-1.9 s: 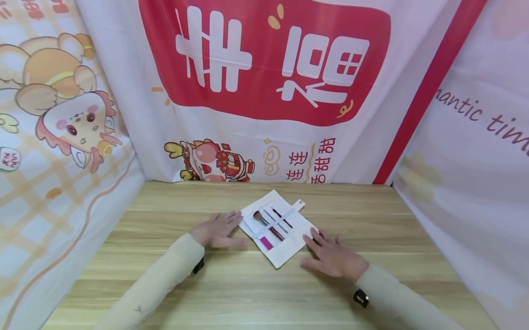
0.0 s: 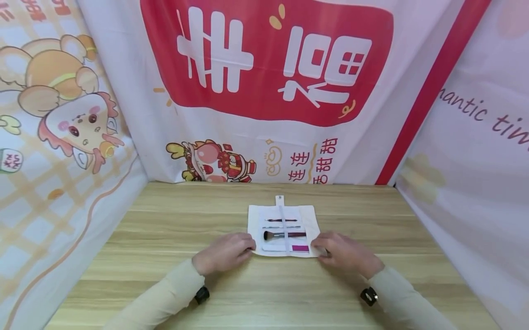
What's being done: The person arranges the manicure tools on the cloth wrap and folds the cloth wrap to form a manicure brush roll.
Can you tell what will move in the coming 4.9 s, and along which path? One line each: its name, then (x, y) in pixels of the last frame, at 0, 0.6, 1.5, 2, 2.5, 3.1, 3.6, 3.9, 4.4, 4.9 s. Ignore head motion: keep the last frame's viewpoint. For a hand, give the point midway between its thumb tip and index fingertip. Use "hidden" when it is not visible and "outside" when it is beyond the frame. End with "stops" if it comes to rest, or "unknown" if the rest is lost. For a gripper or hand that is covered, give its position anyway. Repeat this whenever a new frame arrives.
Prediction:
left hand: (250, 253) (250, 230) (264, 230) (265, 234) (263, 233) (259, 224) (260, 217) (268, 221) stops
right hand: (311, 251) (310, 230) (306, 222) (299, 228) (297, 232) (298, 225) (297, 220) (296, 218) (292, 213) (277, 208)

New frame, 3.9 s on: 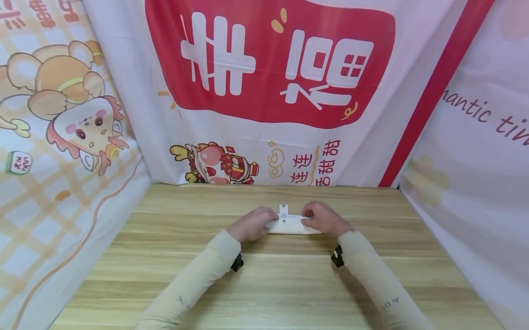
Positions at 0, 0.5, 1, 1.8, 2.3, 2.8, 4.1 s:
right hand: (298, 220) (295, 215) (280, 210) (282, 211) (281, 216) (281, 219) (280, 226)

